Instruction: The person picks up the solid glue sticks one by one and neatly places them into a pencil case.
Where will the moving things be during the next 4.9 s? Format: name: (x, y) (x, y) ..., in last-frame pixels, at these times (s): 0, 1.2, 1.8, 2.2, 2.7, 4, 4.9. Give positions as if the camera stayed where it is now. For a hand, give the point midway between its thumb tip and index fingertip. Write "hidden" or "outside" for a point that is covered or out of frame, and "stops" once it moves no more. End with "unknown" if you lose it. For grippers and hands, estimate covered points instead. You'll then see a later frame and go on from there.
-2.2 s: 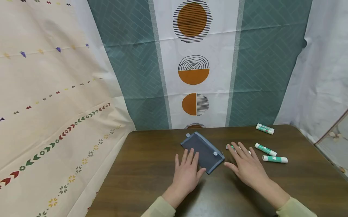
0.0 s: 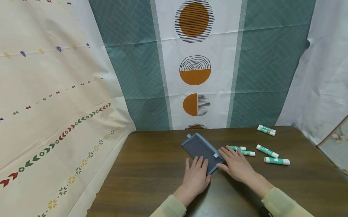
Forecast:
blue mesh pencil case: (203, 153) (201, 153) (199, 153) (197, 153) (196, 152) (197, 151) (194, 152)
left hand: (208, 168) (201, 167) (196, 166) (192, 165) (197, 162) (203, 160) (196, 162)
right hand: (217, 158) (218, 169) (213, 172) (209, 173) (221, 163) (247, 156) (250, 160)

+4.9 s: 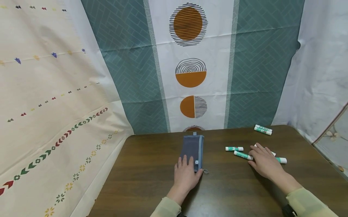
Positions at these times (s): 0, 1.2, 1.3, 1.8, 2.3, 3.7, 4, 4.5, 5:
green and white glue stick: (244, 156) (232, 154) (230, 154) (221, 155) (213, 155) (199, 159) (198, 159) (195, 160) (193, 160)
right hand: (248, 160) (238, 157) (235, 157) (226, 158) (218, 158) (204, 161) (203, 161) (202, 161) (199, 162)

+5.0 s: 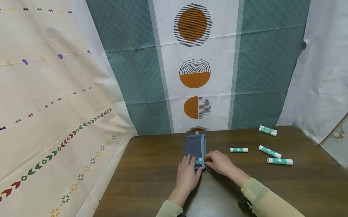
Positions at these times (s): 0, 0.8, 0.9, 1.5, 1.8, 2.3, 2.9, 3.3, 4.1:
right hand: (204, 163) (203, 164) (204, 164) (225, 156) (234, 152) (241, 152) (244, 151) (245, 153) (241, 154)

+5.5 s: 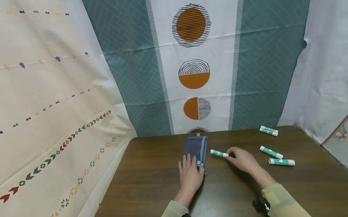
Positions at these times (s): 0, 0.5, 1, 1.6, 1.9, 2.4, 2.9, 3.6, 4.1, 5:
green and white glue stick: (220, 154) (213, 156) (207, 158) (204, 158) (201, 159) (200, 161) (199, 161) hidden hidden hidden
right hand: (225, 158) (219, 159) (212, 160) (209, 160) (206, 161) stops

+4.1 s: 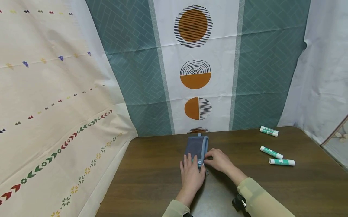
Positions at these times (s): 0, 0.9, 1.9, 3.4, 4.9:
right hand: (202, 161) (204, 161) (236, 158) (284, 155) (289, 164)

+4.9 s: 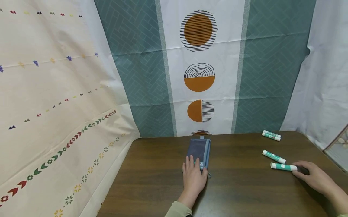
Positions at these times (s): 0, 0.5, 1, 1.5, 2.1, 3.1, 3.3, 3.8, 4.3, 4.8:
green and white glue stick: (284, 167) (283, 167) (282, 167) (281, 165) (271, 158) (239, 155) (233, 156) (223, 157) (215, 157) (208, 158)
right hand: (292, 168) (291, 169) (290, 170) (290, 169) (279, 161) (245, 159) (239, 160) (229, 160) (220, 160) (213, 160)

